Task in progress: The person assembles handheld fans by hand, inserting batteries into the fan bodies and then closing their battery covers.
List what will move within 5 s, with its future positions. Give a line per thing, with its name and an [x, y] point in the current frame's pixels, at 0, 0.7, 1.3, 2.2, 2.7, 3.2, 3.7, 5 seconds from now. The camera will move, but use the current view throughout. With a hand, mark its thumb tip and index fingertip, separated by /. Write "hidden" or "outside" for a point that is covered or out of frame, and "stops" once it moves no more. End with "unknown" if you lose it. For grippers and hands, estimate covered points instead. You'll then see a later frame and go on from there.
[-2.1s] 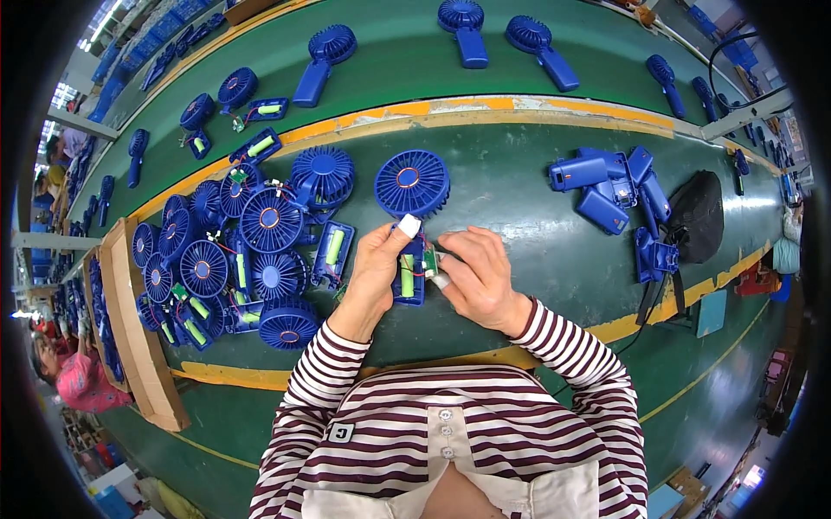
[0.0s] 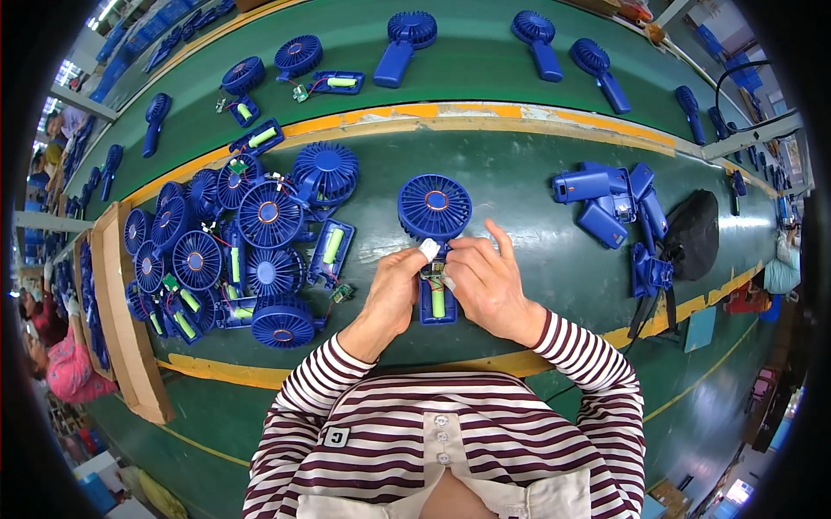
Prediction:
left hand: [429, 246]/[441, 251] [415, 244]/[438, 246] [422, 249]/[438, 257] [438, 299]/[451, 261] [443, 298]/[455, 268] [446, 299]/[458, 267] [451, 297]/[462, 268] [442, 276]/[452, 273]
right hand: [456, 280]/[454, 270] [472, 264]/[455, 252] [461, 279]/[457, 267] [463, 291]/[458, 274] [467, 294]/[458, 274] [466, 292]/[459, 270] [473, 283]/[465, 267] [465, 293]/[460, 276]

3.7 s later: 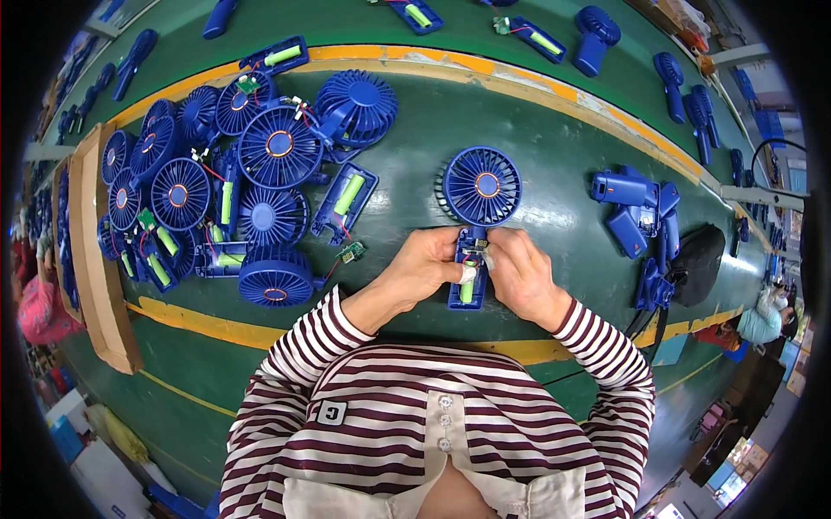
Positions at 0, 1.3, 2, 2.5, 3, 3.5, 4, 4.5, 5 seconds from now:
blue round fan head: [482, 187] [477, 185] [477, 190] [479, 192] [479, 189] [459, 170] [445, 169] [455, 166] [451, 184]
blue fan handle with green battery: [469, 275] [466, 279] [464, 282] [463, 283] [464, 281] [469, 259] [461, 260] [465, 260] [445, 275]
left hand: [470, 274]/[487, 244] [464, 249]/[474, 247] [465, 259]/[474, 251] [466, 273]/[479, 250] [465, 247]/[475, 239] [466, 236]/[475, 222] [456, 235]/[464, 217] [462, 232]/[470, 217] [444, 246]/[456, 239]
right hand: [496, 263]/[493, 245] [488, 273]/[488, 254] [487, 271]/[489, 258] [487, 277]/[491, 265] [491, 263]/[494, 257] [467, 262]/[503, 219] [465, 256]/[488, 211] [480, 277]/[495, 240] [472, 313]/[470, 263]

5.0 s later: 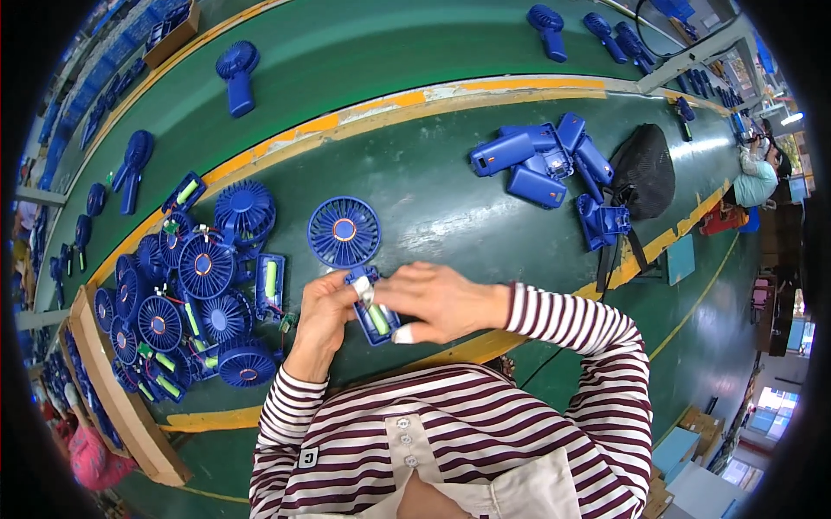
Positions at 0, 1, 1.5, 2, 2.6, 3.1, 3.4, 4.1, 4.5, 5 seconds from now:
blue round fan head: [344, 232] [330, 250] [314, 260] [317, 258] [303, 252] [313, 254] [315, 248] [453, 10] [469, 5] [469, 5]
blue fan handle with green battery: [374, 309] [379, 316] [362, 318] [365, 314] [362, 310] [369, 312] [370, 306] [472, 43] [483, 36] [483, 36]
blue battery cover: [501, 153] [419, 268] [379, 307] [379, 305] [372, 303] [374, 307] [374, 301] [472, 42] [483, 36] [483, 36]
left hand: [361, 286]/[371, 275] [376, 288]/[384, 278] [355, 277]/[386, 273] [385, 288]/[394, 276] [367, 279]/[381, 268] [377, 291]/[383, 271] [377, 288]/[380, 262] [377, 320]/[387, 288] [389, 321]/[401, 290] [384, 333]/[396, 301]
right hand: [403, 332]/[375, 292] [431, 290]/[431, 241] [393, 325]/[399, 279] [391, 321]/[396, 275] [389, 315]/[403, 276] [389, 314]/[389, 298] [387, 307]/[387, 291] [470, 45]/[483, 30] [408, 92]/[413, 61] [268, 239]/[237, 186]

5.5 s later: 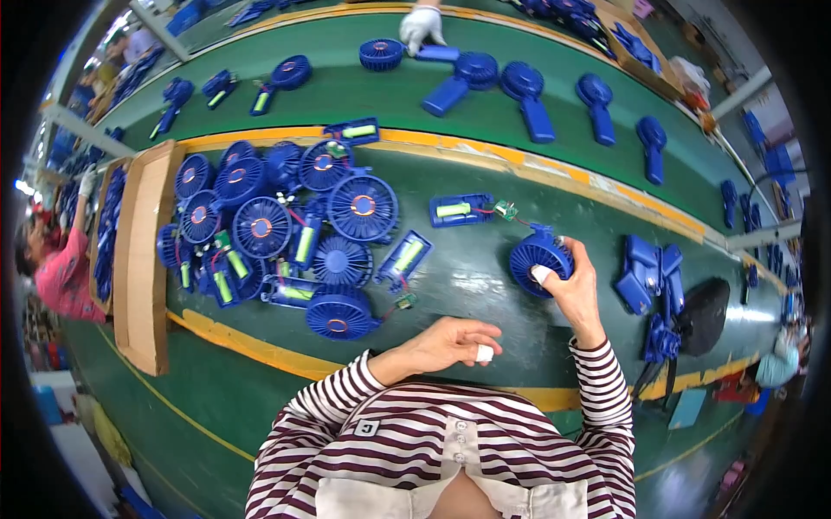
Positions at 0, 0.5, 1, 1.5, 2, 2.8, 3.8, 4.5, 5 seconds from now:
blue round fan head: [540, 262] [579, 276] [600, 259] [557, 269] [525, 267] [496, 244] [503, 240] [504, 251] [503, 251]
blue fan handle with green battery: [461, 210] [486, 212] [497, 321] [483, 322] [484, 326] [469, 321] [482, 319] [490, 325] [491, 326]
left hand: [484, 353]/[500, 331] [492, 236]/[519, 207] [510, 295]/[518, 302] [505, 313]/[506, 296] [505, 318]/[507, 305] [476, 286]/[489, 286] [485, 281]/[500, 281] [487, 275]/[505, 287] [487, 277]/[503, 288]
right hand: [535, 270]/[558, 241] [576, 294]/[601, 270] [618, 248]/[616, 235] [574, 237]/[561, 233] [529, 234]/[526, 234] [498, 299]/[505, 281] [499, 317]/[503, 312] [525, 304]/[519, 290] [523, 308]/[518, 291]

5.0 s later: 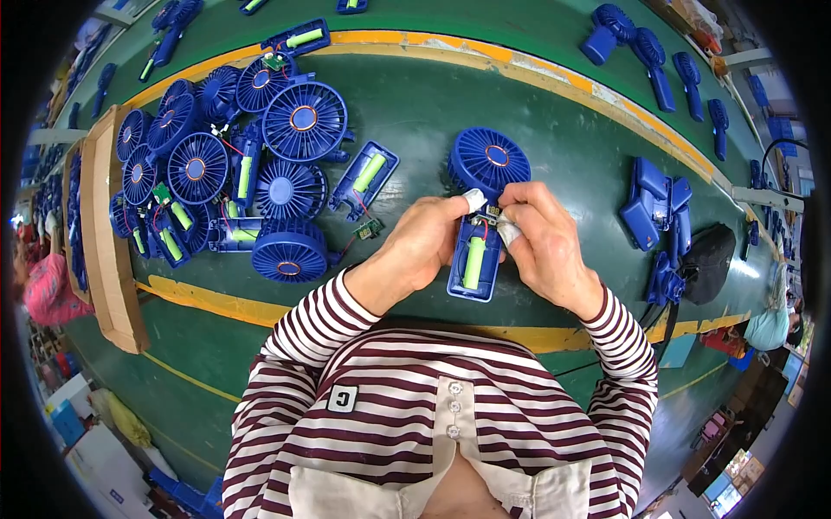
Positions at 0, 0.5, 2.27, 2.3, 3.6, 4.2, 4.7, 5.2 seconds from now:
blue round fan head: [490, 163] [484, 168] [413, 146] [414, 145] [442, 169] [461, 173] [468, 174] [469, 170]
blue fan handle with green battery: [475, 258] [473, 263] [470, 207] [471, 208] [453, 256] [475, 262] [486, 258] [481, 254]
blue battery cover: [652, 178] [652, 178] [652, 178] [652, 178] [639, 175] [602, 204] [488, 252] [481, 248]
left hand: [470, 196]/[491, 209] [472, 211]/[486, 219] [460, 191]/[463, 165] [462, 194]/[464, 166] [464, 226]/[471, 222] [473, 230]/[482, 227] [474, 215]/[487, 220] [481, 233]/[489, 222]
right hand: [515, 236]/[509, 216] [507, 245]/[499, 228] [460, 213]/[501, 169] [464, 212]/[498, 170] [624, 193]/[646, 176] [596, 221]/[621, 192] [487, 274]/[507, 233] [480, 271]/[501, 230]

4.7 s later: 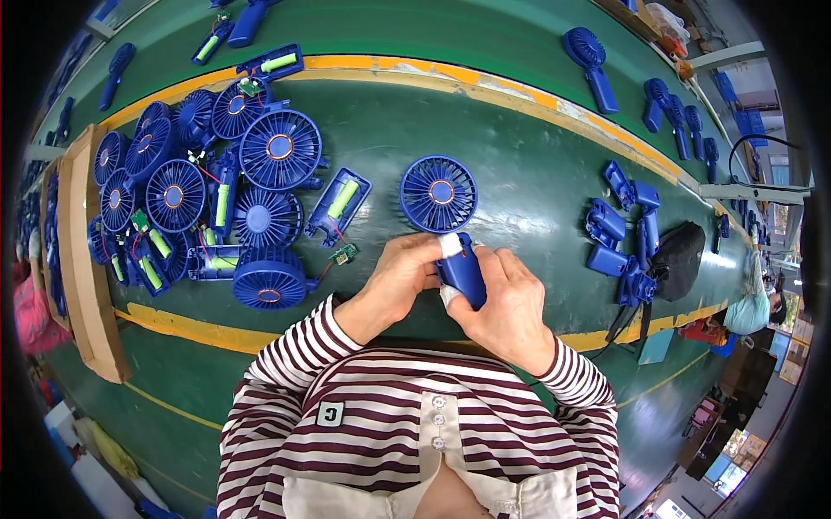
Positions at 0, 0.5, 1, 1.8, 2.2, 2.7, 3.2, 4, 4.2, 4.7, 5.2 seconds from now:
blue round fan head: [438, 195] [435, 191] [428, 186] [427, 181] [439, 129] [561, 26] [597, 43] stops
blue fan handle with green battery: [458, 275] [452, 272] [450, 268] [454, 264] [481, 214] [573, 61] [603, 79] stops
blue battery cover: [461, 270] [452, 266] [451, 264] [455, 262] [482, 211] [573, 61] [603, 79] stops
blue fan handle with green battery: [210, 43] [210, 43] [210, 43] [210, 43] [210, 43] [210, 43] outside [419, 252] [423, 268] [425, 290] [424, 272]
blue round fan head: outside outside outside outside outside outside outside outside outside [441, 138] [524, 217]
left hand: [446, 235]/[458, 239] [453, 252]/[460, 241] [447, 232]/[454, 233] [451, 251]/[456, 220] [444, 231]/[446, 200] [446, 252]/[456, 229] [446, 245]/[456, 226] [370, 197]/[422, 204] [415, 240]/[433, 229] [429, 270]/[444, 259] [434, 263]/[436, 256]
right hand: [462, 291]/[479, 251] [454, 288]/[472, 248] [448, 282]/[469, 246] [441, 268]/[445, 250] [474, 216]/[469, 196] [552, 55]/[572, 40] [319, 34]/[304, 23] [451, 276]/[407, 244] [418, 181]/[426, 118] [449, 148]/[475, 110] [530, 229]/[532, 180]

